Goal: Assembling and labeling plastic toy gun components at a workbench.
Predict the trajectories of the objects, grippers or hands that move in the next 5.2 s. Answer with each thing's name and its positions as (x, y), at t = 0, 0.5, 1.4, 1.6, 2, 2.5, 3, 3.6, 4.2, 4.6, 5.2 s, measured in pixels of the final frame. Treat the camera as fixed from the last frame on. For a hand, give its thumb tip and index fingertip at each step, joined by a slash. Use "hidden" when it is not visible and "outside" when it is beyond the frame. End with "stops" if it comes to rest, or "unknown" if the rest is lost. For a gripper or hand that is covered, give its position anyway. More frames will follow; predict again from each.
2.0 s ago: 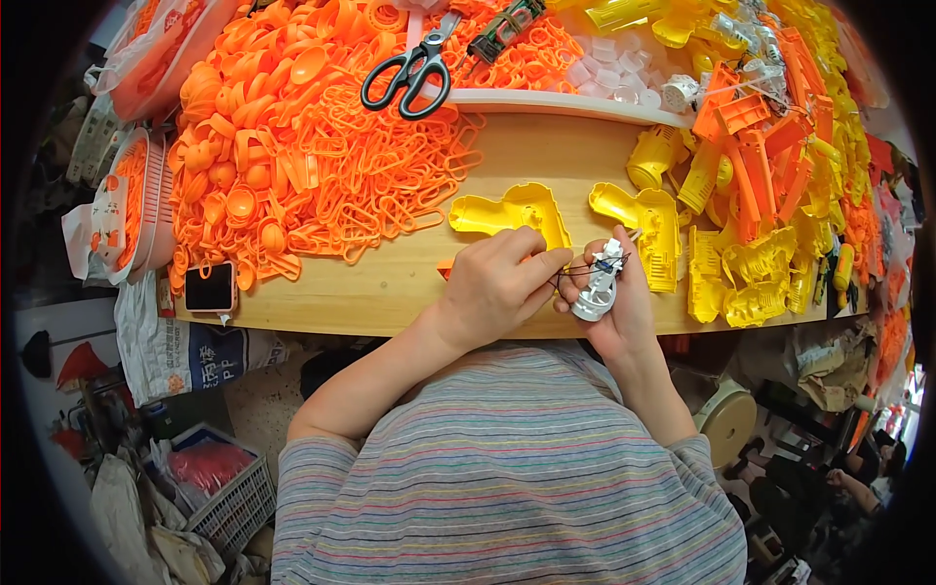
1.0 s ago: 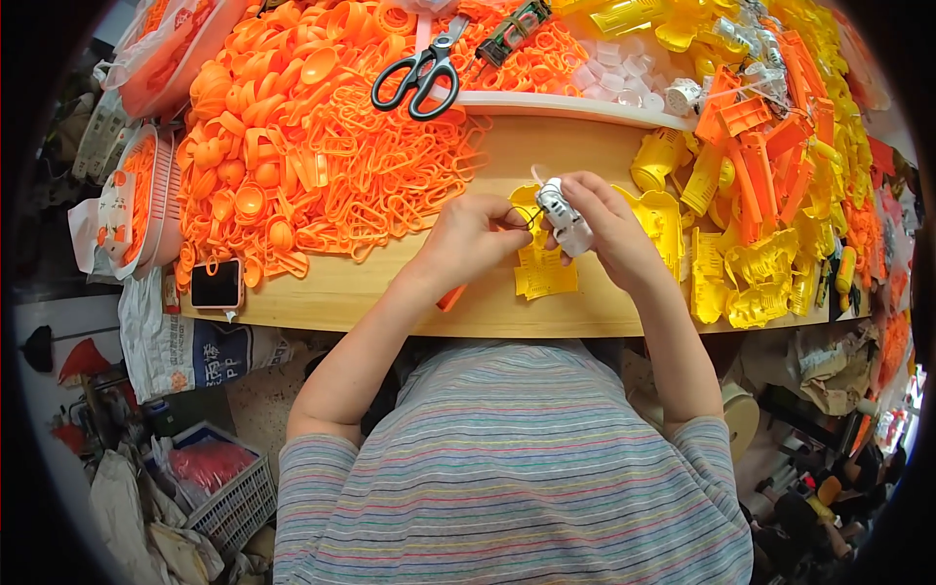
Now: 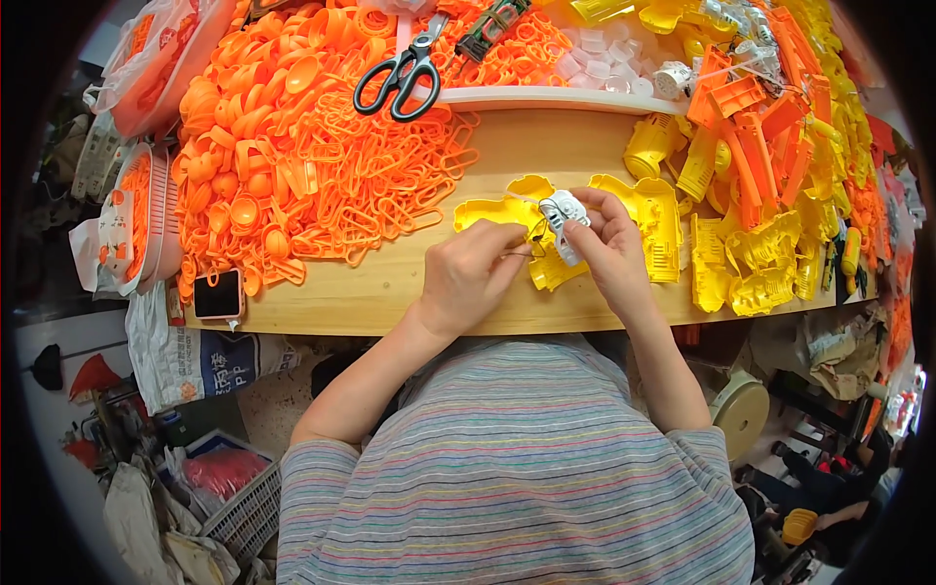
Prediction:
white motor and pump unit: (565, 225) (553, 237) (475, 199) (477, 190) (526, 186) (515, 190) (499, 216) (513, 217) (511, 223) (564, 218) (533, 214)
yellow toy gun shell half: (524, 222) (538, 200) (508, 213) (520, 215) (531, 245) (531, 238) (530, 228) (531, 223) (538, 225) (540, 263) (518, 206)
left hand: (523, 253)/(520, 235) (529, 250)/(544, 208) (496, 220)/(476, 183) (500, 211)/(474, 181) (535, 208)/(519, 172) (519, 209)/(502, 167) (517, 239)/(502, 189) (520, 242)/(507, 190) (508, 245)/(503, 190) (551, 242)/(559, 181) (520, 231)/(519, 195)
right hand: (565, 224)/(565, 197) (536, 252)/(567, 184) (519, 237)/(552, 198) (532, 226)/(563, 168) (524, 245)/(558, 166) (520, 237)/(559, 172) (515, 248)/(547, 171) (512, 257)/(540, 181) (480, 242)/(528, 193) (567, 224)/(580, 202) (549, 234)/(549, 213)

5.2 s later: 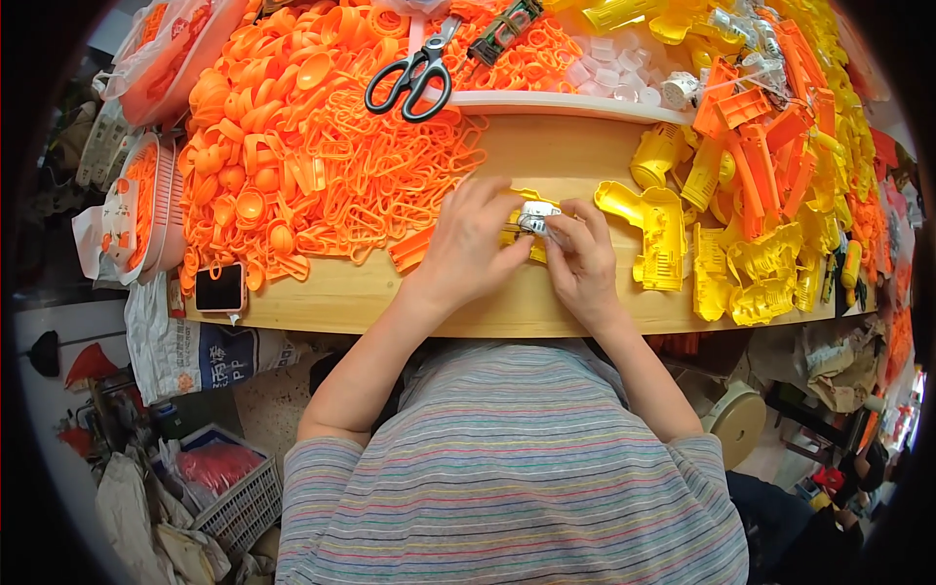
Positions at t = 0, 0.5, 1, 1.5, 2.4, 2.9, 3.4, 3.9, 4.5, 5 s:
white motor and pump unit: (537, 218) (527, 217) (529, 217) (530, 213) (525, 213) (514, 209) (516, 208) (517, 208) (531, 211) (530, 211)
yellow toy gun shell half: (524, 209) (502, 207) (501, 211) (494, 211) (497, 205) (484, 201) (491, 208) (492, 209) (510, 218) (513, 227)
left hand: (524, 234)/(524, 198) (513, 248)/(513, 235) (496, 229)/(492, 221) (511, 265)/(505, 263) (489, 247)/(508, 207) (497, 250)/(515, 248) (477, 218)/(490, 211) (475, 207)/(473, 206) (500, 217)/(497, 214) (501, 216)/(502, 209)
right hand: (552, 239)/(553, 217) (536, 235)/(539, 221) (532, 236)/(542, 218) (536, 234)/(542, 217) (526, 237)/(540, 218) (512, 238)/(525, 217) (506, 232)/(525, 214) (506, 231)/(526, 215) (534, 231)/(547, 211) (536, 231)/(546, 211)

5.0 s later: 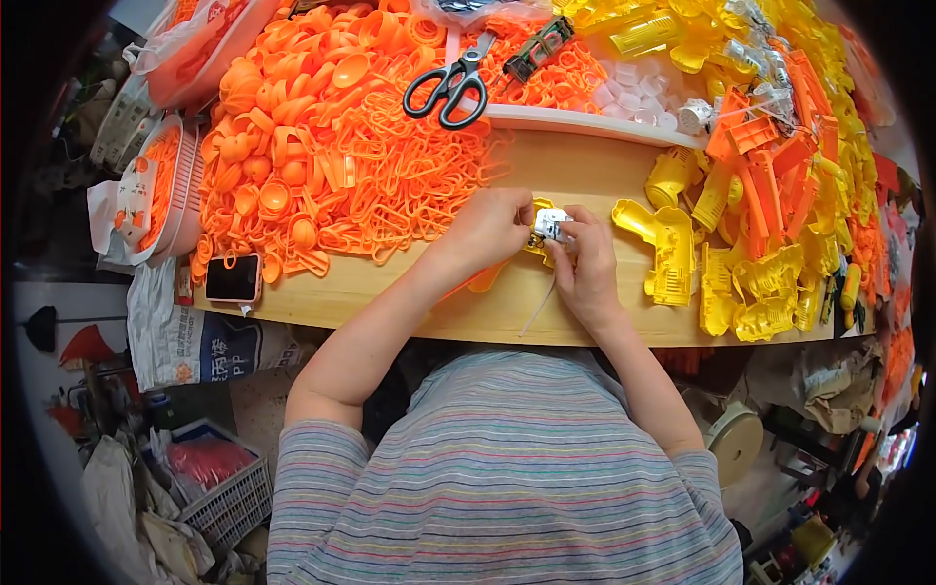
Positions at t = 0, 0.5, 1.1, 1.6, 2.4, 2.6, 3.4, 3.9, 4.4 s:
yellow toy gun shell half: (534, 238) (529, 217) (522, 220) (514, 220) (525, 213) (525, 209) (499, 211) stops
orange battery compartment: (462, 284) hidden hidden (482, 240) (506, 220) (509, 215) (491, 239) stops
left hand: (523, 228)/(523, 221) (538, 247)/(524, 237) (528, 254)/(521, 223) (489, 257)/(485, 210) (509, 230)/(501, 198) (508, 228)/(501, 195) (593, 77)/(591, 73) (599, 72)/(595, 64) (550, 122)/(555, 115)

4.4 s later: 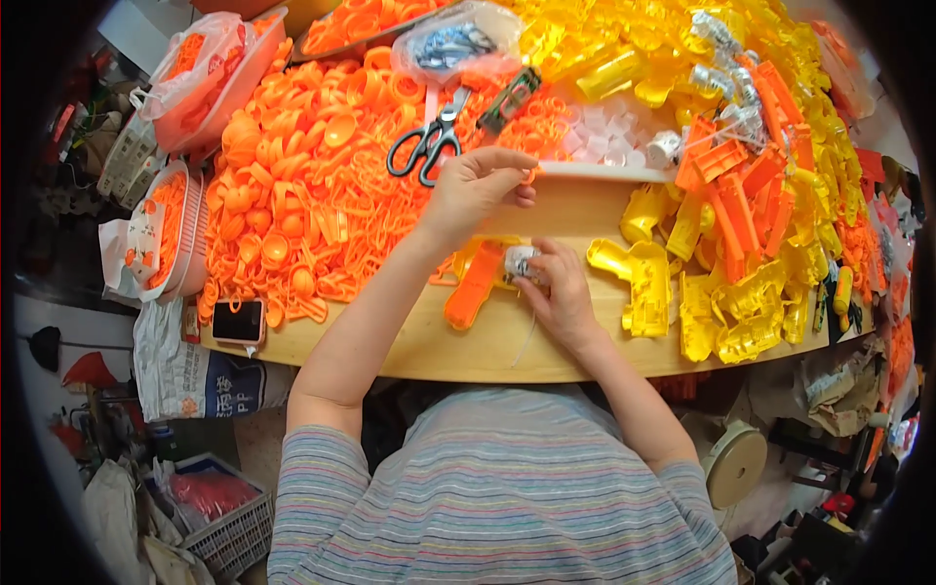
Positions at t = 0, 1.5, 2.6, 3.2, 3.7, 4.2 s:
white motor and pump unit: (521, 262) (527, 258) (524, 255) (543, 240) stops
yellow toy gun shell half: (483, 259) (487, 249) (485, 254) (501, 249) stops
orange battery compartment: (475, 284) (491, 257) (497, 282) stops
small orange ring trigger: (529, 174) (509, 283) (516, 252) stops
dark green battery tester: (509, 99) (509, 99) (515, 92) (462, 128) (492, 181) (485, 187)
left hand: (522, 173)/(527, 165) (503, 303)/(505, 294) (527, 112)/(495, 98) (506, 141)/(474, 133) (524, 200)/(494, 178) (519, 206)/(487, 185)
right hand: (523, 281)/(537, 260) (527, 278)/(541, 258) (538, 280)/(539, 261) (525, 294)/(535, 282) (523, 299)/(535, 288) (527, 298)/(536, 292)

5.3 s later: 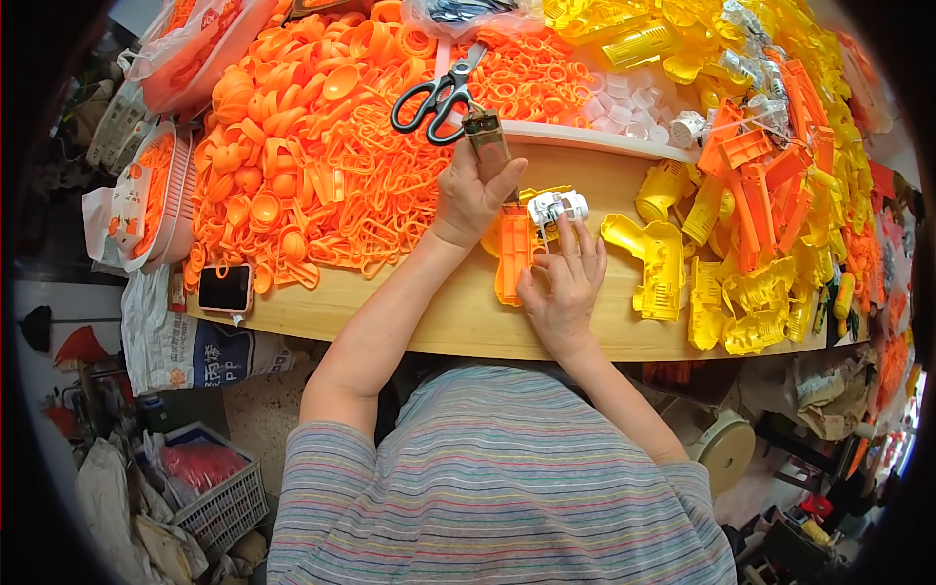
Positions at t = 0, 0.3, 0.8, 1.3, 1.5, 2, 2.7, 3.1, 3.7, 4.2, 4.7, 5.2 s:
yellow toy gun shell half: (519, 216) (520, 219) (518, 217) (510, 217) (508, 206) (502, 196) stops
dark green battery tester: (487, 148) (486, 148) (573, 66) (569, 75) stops
black-handled scissors: (442, 97) (442, 97) (442, 97) (442, 97) (456, 81) (420, 95) (447, 337) (474, 350) (449, 316) (440, 101) (431, 99) (431, 99)
left hand: (523, 162)/(490, 145) (523, 165)/(488, 144) (592, 106)/(549, 86) (564, 66)/(532, 49) (466, 87)/(450, 70) (421, 111)/(402, 84) (437, 370)/(444, 326) (469, 378)/(466, 351) (445, 347)/(450, 320) (447, 110)/(431, 94) (487, 143)/(497, 123) (541, 257)/(541, 249)
right hand: (531, 271)/(542, 264) (531, 272)/(542, 265) (528, 269)/(545, 262) (517, 270)/(536, 263) (512, 257)/(535, 250) (530, 260)/(553, 254) (537, 306)/(544, 307) (537, 305)/(543, 308) (554, 324)/(561, 323) (613, 83)/(621, 74) (624, 83)/(631, 79) (607, 212)/(609, 200)

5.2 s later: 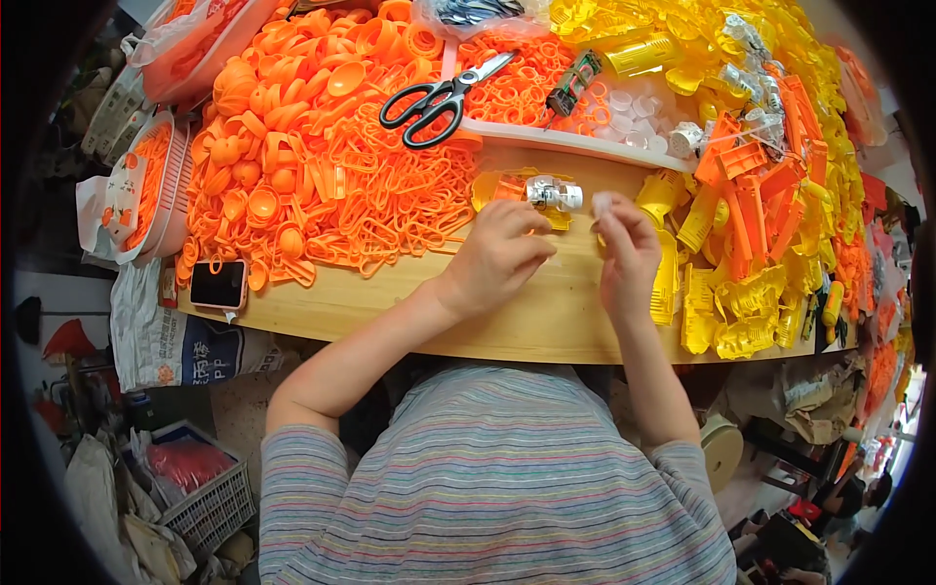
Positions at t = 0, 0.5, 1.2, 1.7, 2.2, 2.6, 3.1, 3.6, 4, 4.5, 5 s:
yellow toy gun shell half: (509, 192) (509, 192) (509, 192) (509, 192) (509, 192) (509, 192) (509, 192) (509, 192) (509, 192) (509, 192) (524, 208)
small translucent plastic cap: (603, 205) (577, 247) (563, 254) (563, 250) (546, 253) (543, 259) (547, 267) (541, 253) (536, 241) (529, 226) (546, 228)
short piece of clear tube: hidden hidden hidden hidden hidden (557, 256) (557, 263) (557, 263) (557, 263) (562, 232) (546, 249)
left hand: (541, 259)/(541, 252) (547, 254)/(550, 246) (551, 259)/(548, 252) (549, 257)/(551, 245) (539, 267)/(550, 236) (538, 268)/(552, 242) (543, 272)/(556, 250) (534, 271)/(555, 246) (542, 268)/(556, 240) (534, 245)/(538, 212) (536, 234)/(551, 214)
right hand: (606, 217)/(609, 205) (590, 257)/(591, 236) (570, 265)/(567, 236) (568, 262)/(566, 232) (546, 264)/(550, 252) (553, 265)/(544, 257) (551, 264)/(544, 264) (548, 261)/(542, 262) (563, 257)/(561, 264) (596, 232)/(588, 185) (566, 245)/(545, 202)

